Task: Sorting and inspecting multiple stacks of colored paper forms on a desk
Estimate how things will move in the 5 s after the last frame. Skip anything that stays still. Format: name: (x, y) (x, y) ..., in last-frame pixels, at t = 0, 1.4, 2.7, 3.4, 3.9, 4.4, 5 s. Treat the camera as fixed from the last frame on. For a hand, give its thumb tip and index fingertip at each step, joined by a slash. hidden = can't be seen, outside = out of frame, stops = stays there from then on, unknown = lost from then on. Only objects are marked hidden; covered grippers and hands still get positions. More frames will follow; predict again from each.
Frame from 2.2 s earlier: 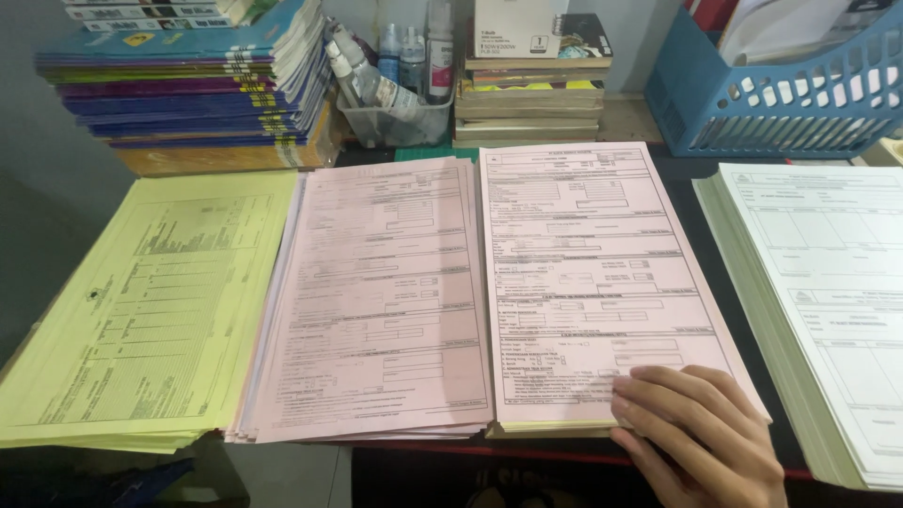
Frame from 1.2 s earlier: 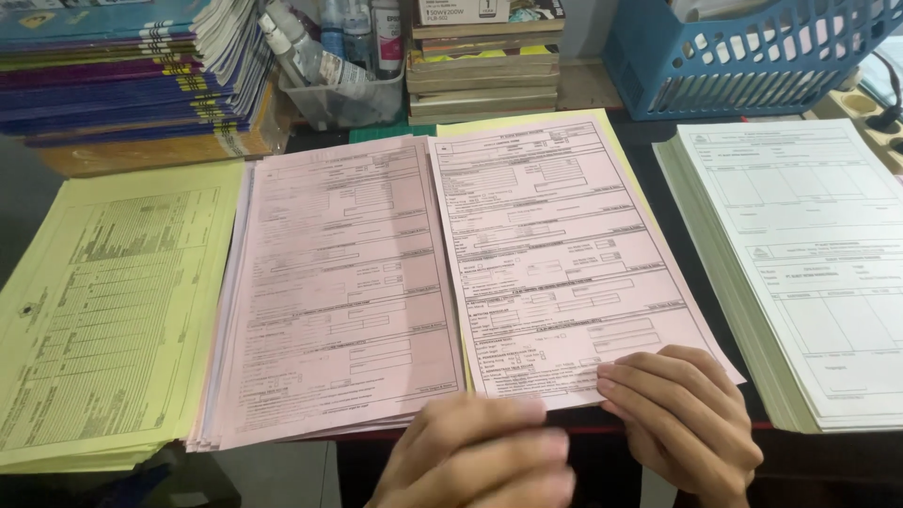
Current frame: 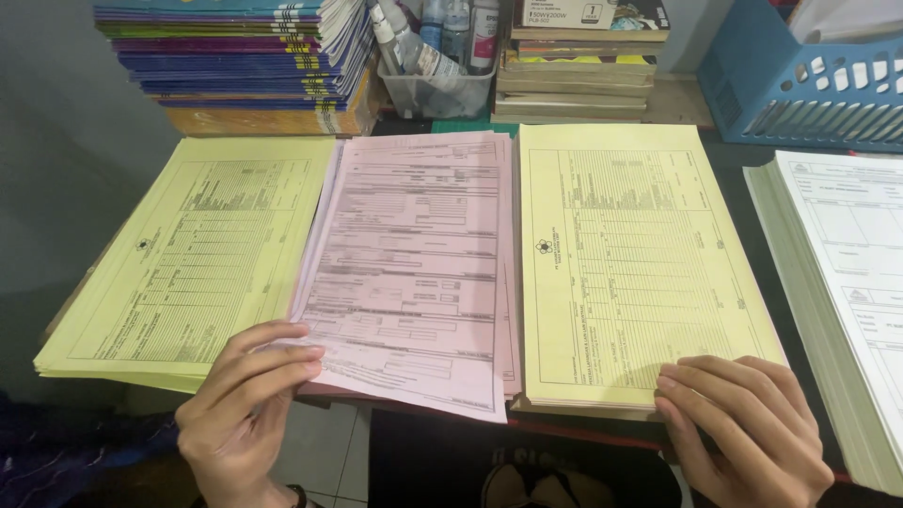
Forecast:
pink form with dark section bars: (415, 261) (422, 252) (394, 274) stops
yellow form with logo: (632, 254) (632, 254) (646, 271) (586, 283) (521, 279) (198, 256) (165, 258)
left hand: (311, 375)/(317, 365) (378, 407)/(373, 369) (590, 410)/(599, 413) (553, 421)/(582, 397) (430, 360)/(443, 338) (137, 350)/(137, 340) (102, 369)/(101, 359)
right hand: (658, 385)/(660, 390) (423, 492)/(422, 503) unknown

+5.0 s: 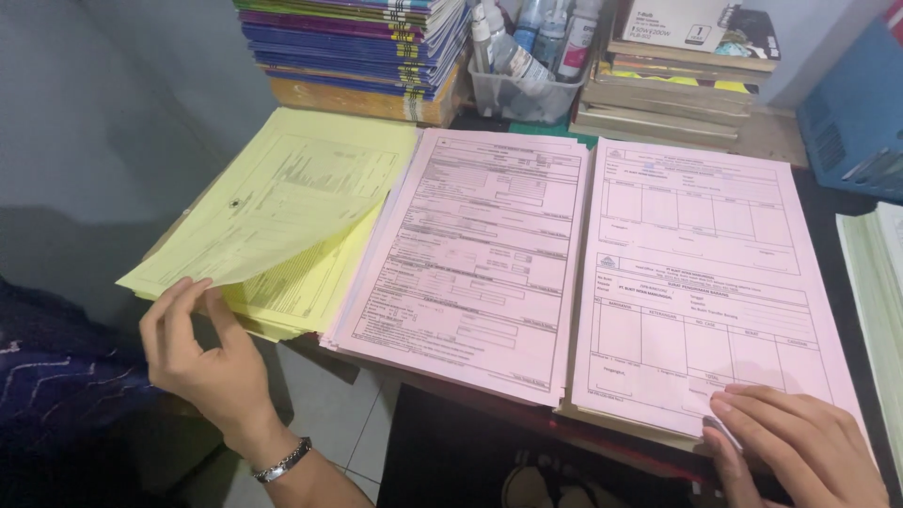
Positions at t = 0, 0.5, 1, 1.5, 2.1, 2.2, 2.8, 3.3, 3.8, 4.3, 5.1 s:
pink form with two tables: (703, 275) (703, 275) (703, 275) (703, 275) (703, 275) (703, 275) (703, 275) (702, 279) (691, 285) (680, 287) (628, 296)
left hand: (205, 289)/(207, 281) (208, 302)/(214, 284) (208, 307)/(223, 284) (258, 299)/(258, 274) (310, 305)/(289, 268) (334, 310)/(309, 272) (330, 311)/(320, 277) (524, 372)/(529, 352) (629, 430)/(639, 425) (608, 410)/(619, 404) (522, 374)/(520, 360)
right hand: (708, 420)/(712, 406) (711, 423)/(717, 411) (711, 425)/(715, 410) (711, 425)/(717, 413) (711, 424)/(715, 410) (711, 422)/(713, 411) (707, 427)/(712, 417) (706, 434)/(700, 429) (711, 450)/(724, 442) (719, 457)/(740, 450) (714, 447)/(729, 422)

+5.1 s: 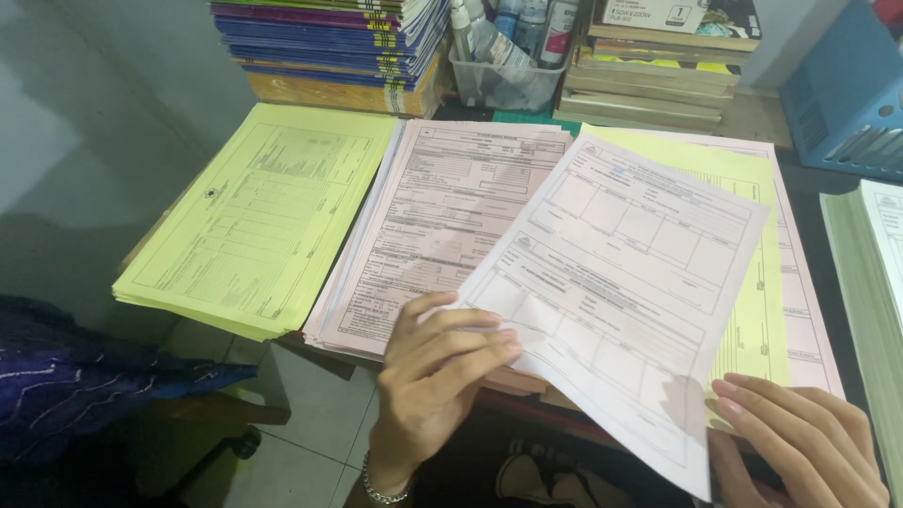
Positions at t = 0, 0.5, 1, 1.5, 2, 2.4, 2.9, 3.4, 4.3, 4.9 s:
pink form with two tables: (614, 282) (494, 266) (408, 210) (443, 230) (454, 234) stops
yellow form with logo: (741, 254) (668, 264) (672, 260) (676, 263) (677, 263) (675, 263) (672, 262) (665, 274) (581, 256) (319, 225)
left hand: (511, 364)/(509, 350) (345, 308)/(334, 302) (275, 291)/(268, 298) (359, 306)/(376, 308) (372, 318)/(380, 316) (401, 336)/(397, 323) (533, 387)/(523, 357) (643, 464)/(659, 465) (528, 342)/(533, 333) (250, 294)/(248, 286)
right hand: (703, 428)/(716, 402) (702, 418)/(705, 410) (710, 417)/(712, 410) (737, 418)/(729, 410) (741, 420)/(731, 410) (739, 420)/(730, 410) (760, 416)/(732, 413) (749, 433)/(716, 426) (715, 401)/(722, 397) (724, 402)/(726, 397)

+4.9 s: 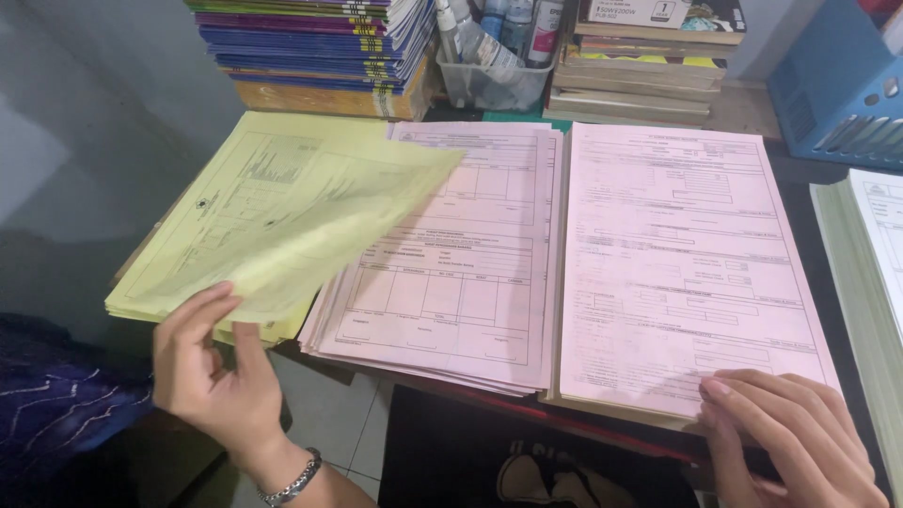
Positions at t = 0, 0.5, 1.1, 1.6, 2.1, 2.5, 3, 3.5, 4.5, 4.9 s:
yellow form with logo: (303, 233) (227, 220) (244, 221) (244, 217) stops
pink form with faded section bars: (684, 257) (684, 257) (684, 257) (684, 257) (687, 262) (675, 266) (638, 259) (469, 231) (453, 241) (450, 242)
yellow form with logo: hidden hidden hidden hidden hidden hidden (778, 264) (778, 264) (688, 262) (693, 272)
left hand: (235, 305)/(233, 297) (185, 310)/(193, 294) (163, 314)/(172, 297) (179, 324)/(199, 294) (210, 317)/(220, 290) (420, 349)/(412, 321) (555, 369)/(556, 360) (350, 324)/(342, 315) (394, 377)/(389, 351) (402, 363)/(397, 347)
right hand: (705, 390)/(706, 385) (706, 391)/(707, 384) (707, 393)/(706, 386) (706, 395)/(705, 387) (683, 408)/(676, 392) (701, 411)/(692, 409) (708, 422)/(725, 413) (698, 405)/(720, 398) (683, 406)/(677, 397) (710, 412)/(703, 404)

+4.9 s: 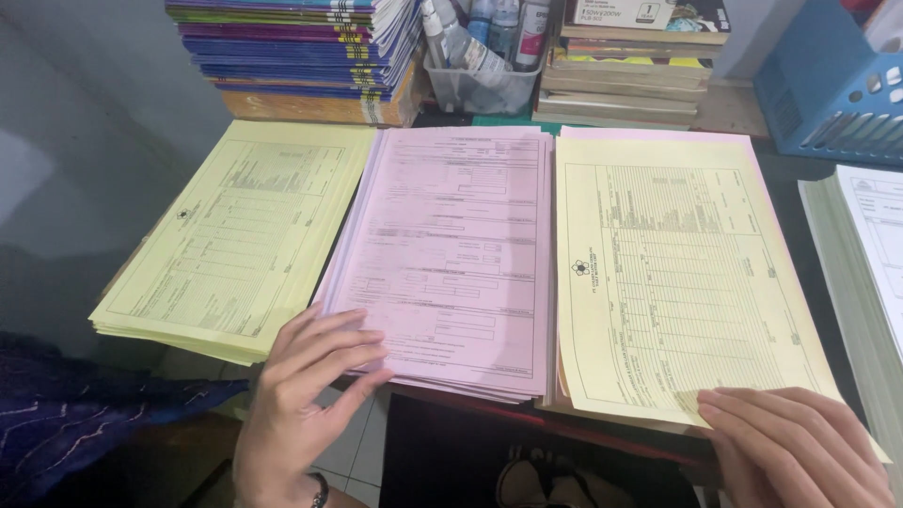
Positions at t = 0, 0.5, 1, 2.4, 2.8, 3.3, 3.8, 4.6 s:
yellow form with logo: (683, 275) (654, 272) (582, 276) (229, 230) (224, 229) (235, 230) stops
left hand: (394, 374)/(388, 358) outside/(618, 412) (463, 355)/(468, 332) (132, 316)/(146, 309) (133, 322)/(148, 311) (184, 333)/(187, 306) (194, 330)/(201, 308) (447, 393)/(439, 356)
right hand: (703, 416)/(696, 408) (671, 423)/(659, 412) (709, 406)/(723, 393) (705, 399)/(709, 391) stops

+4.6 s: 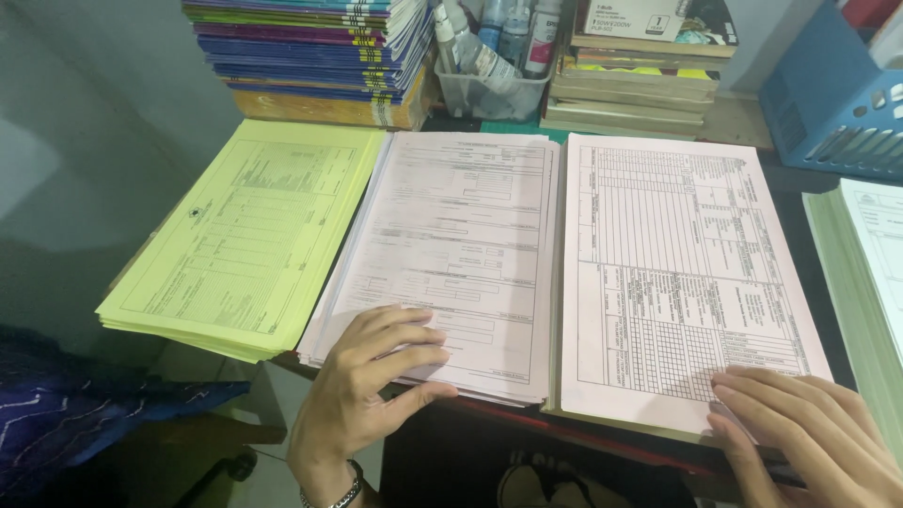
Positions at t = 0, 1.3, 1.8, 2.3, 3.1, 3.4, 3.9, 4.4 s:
pink form with grid: (680, 270) (663, 284) (595, 287) (442, 261) (449, 255) stops
left hand: (455, 397)/(447, 360) (590, 418)/(593, 397) (448, 347)/(455, 332) (312, 311)/(314, 300) (329, 333)/(354, 323) (330, 334)/(355, 326) (383, 381)/(374, 339) (407, 390)/(396, 339)
right hand: (712, 412)/(717, 397) (768, 445)/(740, 424) (746, 410)/(753, 400) (733, 420)/(737, 396) (734, 418)/(736, 399) (733, 418)/(735, 400) (714, 444)/(727, 400) (771, 417)/(740, 412)

